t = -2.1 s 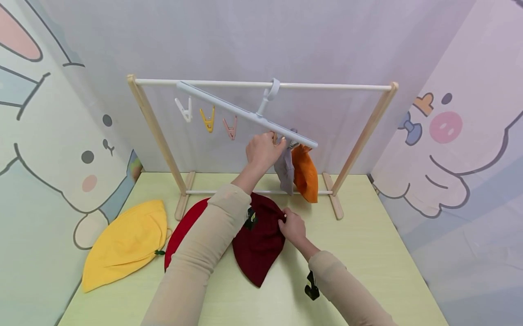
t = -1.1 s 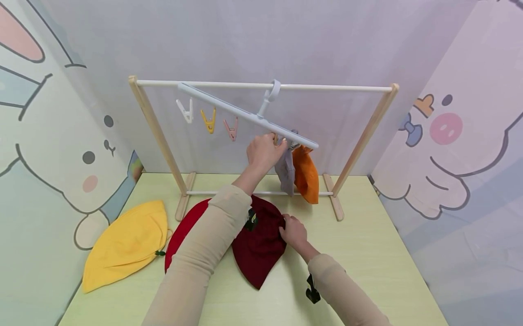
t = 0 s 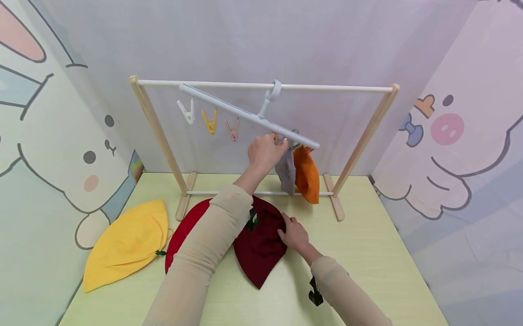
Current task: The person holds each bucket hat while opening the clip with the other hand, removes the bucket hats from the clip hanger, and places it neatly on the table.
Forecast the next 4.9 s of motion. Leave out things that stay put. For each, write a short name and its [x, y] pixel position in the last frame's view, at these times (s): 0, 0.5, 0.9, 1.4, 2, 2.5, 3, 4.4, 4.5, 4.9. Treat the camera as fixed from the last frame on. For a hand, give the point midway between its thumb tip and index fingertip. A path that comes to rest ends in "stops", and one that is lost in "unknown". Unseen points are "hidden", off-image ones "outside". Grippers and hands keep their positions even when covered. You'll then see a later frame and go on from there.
right hand: [281, 224] [282, 224] [283, 221] [288, 213] [293, 202] [292, 195] [293, 186] [296, 177] [297, 177] [300, 177]

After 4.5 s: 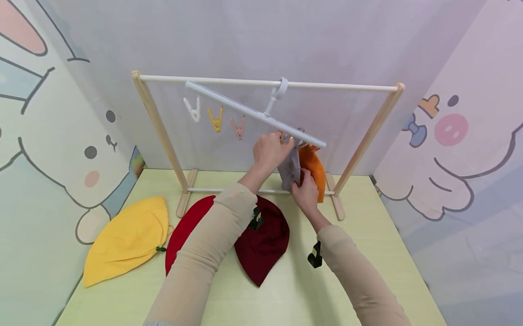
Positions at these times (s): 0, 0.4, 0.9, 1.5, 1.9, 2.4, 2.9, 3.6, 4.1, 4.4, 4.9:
gray bucket hat: [290, 167] [291, 168] [295, 169] [292, 182] [291, 187] [292, 192] [291, 195] [291, 196] stops
left hand: [287, 143] [287, 143] [289, 143] [288, 143] [286, 143] [285, 142] [284, 142] [282, 142] [284, 142] [290, 147] [298, 153]
right hand: [299, 176] [302, 176] [309, 173] [313, 175] [312, 181] [313, 186] [310, 190] [309, 192] stops

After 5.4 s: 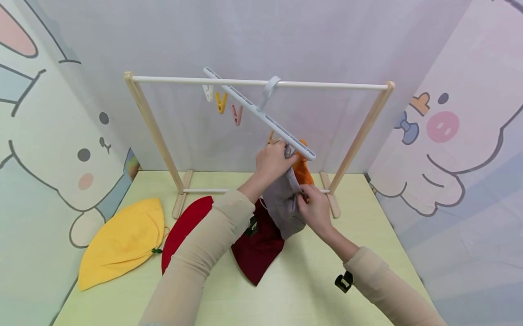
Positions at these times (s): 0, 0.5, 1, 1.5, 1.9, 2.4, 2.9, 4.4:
gray bucket hat: [284, 200] [283, 203] [283, 204] [285, 205] [291, 205] [300, 205] [312, 200] [300, 219]
left hand: [292, 155] [293, 154] [290, 153] [290, 152] [293, 152] [296, 149] [296, 147] [301, 150]
right hand: [299, 194] [297, 195] [298, 196] [301, 196] [309, 195] [320, 196] [333, 193] [320, 205]

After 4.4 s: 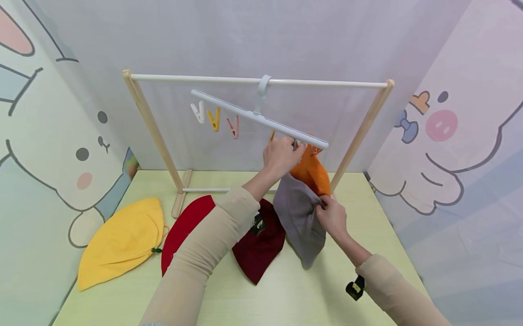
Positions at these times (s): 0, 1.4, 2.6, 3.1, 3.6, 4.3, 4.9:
gray bucket hat: [300, 218] [307, 223] [309, 230] [309, 233] stops
right hand: [319, 204] [329, 210] [335, 223] [336, 228] [336, 230] [335, 230] [335, 226]

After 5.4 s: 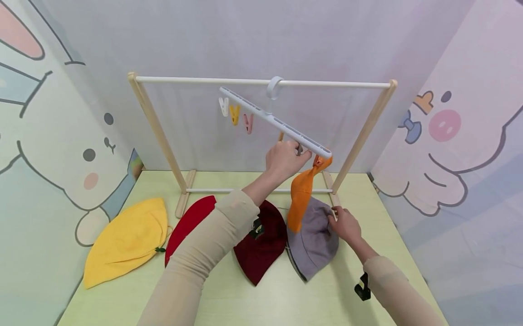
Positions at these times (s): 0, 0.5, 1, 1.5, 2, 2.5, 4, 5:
orange bucket hat: [302, 195] [302, 195] [302, 195] [302, 195] [302, 195] [302, 195] [297, 199] [294, 207]
left hand: [307, 155] [305, 155] [303, 155] [303, 155] [302, 155] [302, 156] [303, 156] [295, 150]
right hand: [335, 214] [332, 209] [328, 205] [322, 201] [314, 198] [305, 196] [308, 197] [304, 200]

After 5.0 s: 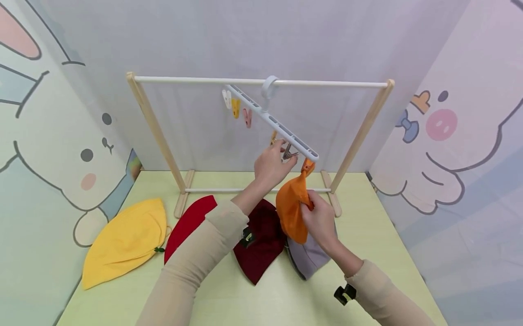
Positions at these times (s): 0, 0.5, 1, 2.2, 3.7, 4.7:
orange bucket hat: [293, 206] [293, 207] [293, 210] [291, 216] [294, 222] [308, 215]
left hand: [294, 149] [295, 157] [305, 165] [308, 171] [309, 166] [312, 170]
right hand: [303, 200] [303, 200] [302, 200] [299, 202] [303, 207] [321, 200]

